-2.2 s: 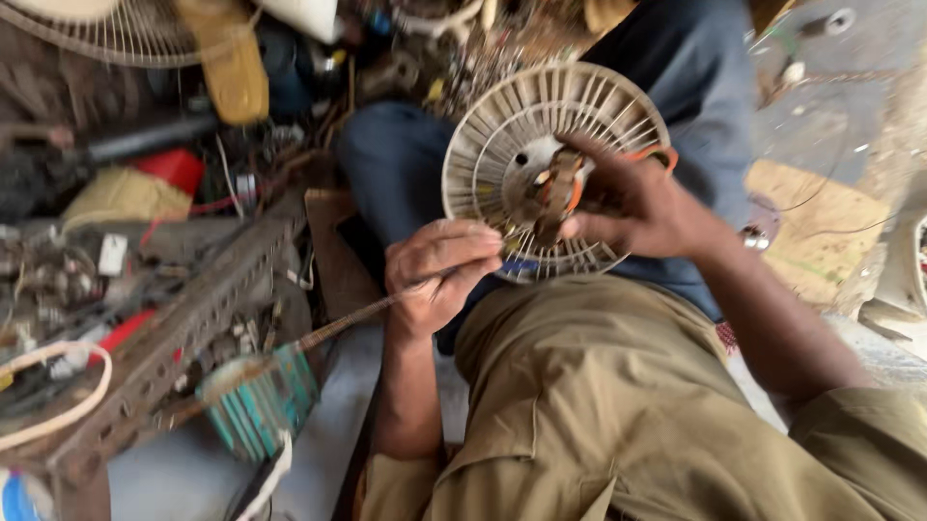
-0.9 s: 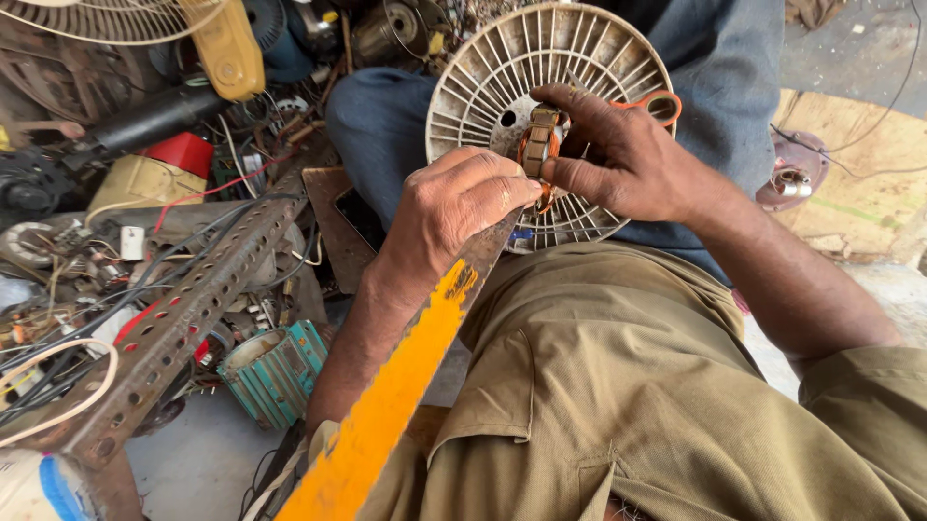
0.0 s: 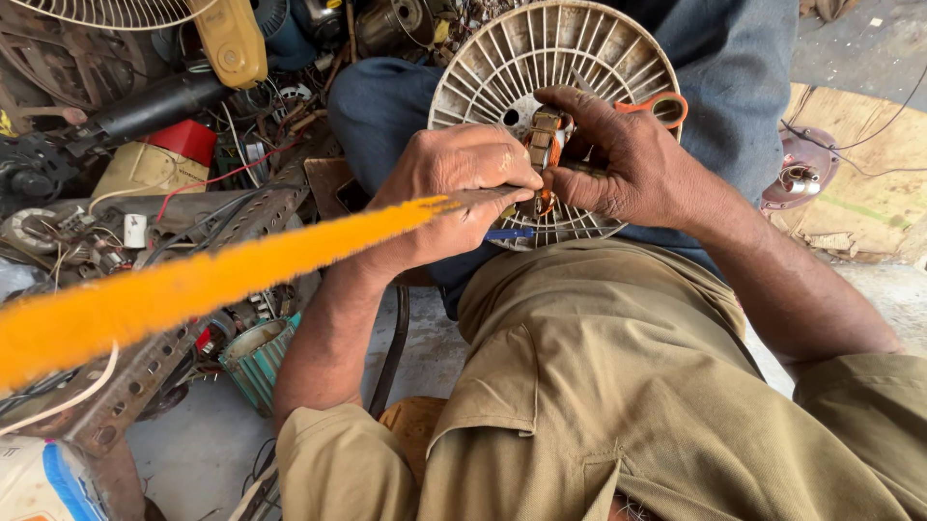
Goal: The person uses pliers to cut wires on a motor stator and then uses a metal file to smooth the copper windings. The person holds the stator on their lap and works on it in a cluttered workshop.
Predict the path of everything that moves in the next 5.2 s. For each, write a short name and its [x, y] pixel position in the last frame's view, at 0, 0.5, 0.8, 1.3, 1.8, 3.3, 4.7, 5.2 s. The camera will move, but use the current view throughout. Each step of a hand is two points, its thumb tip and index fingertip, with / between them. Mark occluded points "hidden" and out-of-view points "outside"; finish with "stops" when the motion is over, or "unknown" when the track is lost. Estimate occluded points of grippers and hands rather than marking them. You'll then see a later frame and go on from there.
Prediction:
long yellow hacksaw blade: [275, 255] [313, 360] [409, 381] [346, 368] [387, 374] [381, 60] [566, 89] [250, 181]
left hand: [529, 197]/[521, 183] [507, 215]/[506, 211] [518, 238]/[523, 217] [509, 219]/[516, 212] [513, 232]/[522, 212] [515, 180]/[512, 159] [526, 176]/[522, 175] [426, 198]/[432, 181]
right hand: [553, 182]/[548, 91] [551, 184]/[549, 95] [554, 181]/[549, 93] [552, 182]/[548, 91] [553, 178]/[551, 90] [548, 196]/[542, 92] [568, 168]/[549, 93] [564, 186]/[548, 108]

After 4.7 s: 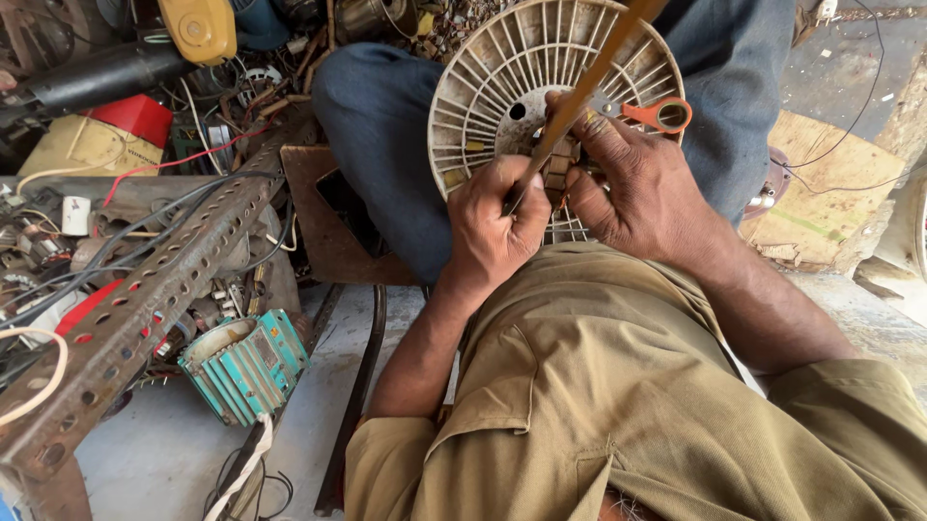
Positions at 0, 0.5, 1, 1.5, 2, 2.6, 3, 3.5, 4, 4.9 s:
long yellow hacksaw blade: [579, 94] [240, 176] [437, 394] [443, 385] [246, 146] [270, 132] [267, 102] [289, 263] [249, 181] [464, 67]
left hand: [534, 181]/[529, 179] [433, 200]/[439, 182] [524, 264]/[539, 237] [537, 237]/[556, 207] [533, 164]/[536, 150] [556, 185]/[554, 170] [552, 180]/[547, 167] [563, 196]/[568, 183] [491, 177]/[488, 167] [513, 187]/[516, 177]
right hand: [580, 175]/[567, 97] [580, 194]/[566, 112] [573, 191]/[555, 114] [581, 181]/[563, 110] [575, 180]/[558, 115] [568, 189]/[550, 117] [566, 188]/[548, 117] [565, 186]/[550, 115] [573, 190]/[556, 115] [570, 201]/[565, 105]

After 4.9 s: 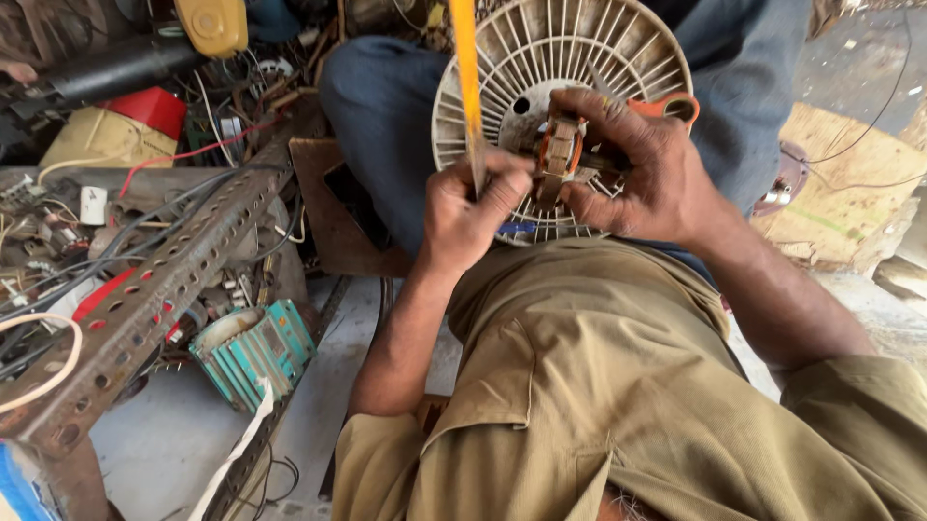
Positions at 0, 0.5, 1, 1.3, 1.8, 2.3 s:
long yellow hacksaw blade: [466, 65] [299, 85] [263, 216] [275, 249] [247, 295] [443, 394]
left hand: [514, 184]/[517, 174] [426, 160]/[476, 151] [538, 201]/[526, 180] [544, 200]/[530, 186] [504, 205]/[497, 196] [529, 241]/[531, 223]
right hand: [569, 198]/[566, 102] [568, 177]/[552, 102] [568, 183]/[552, 92] [565, 182]/[553, 95] [558, 184]/[550, 96] [558, 185]/[550, 94]

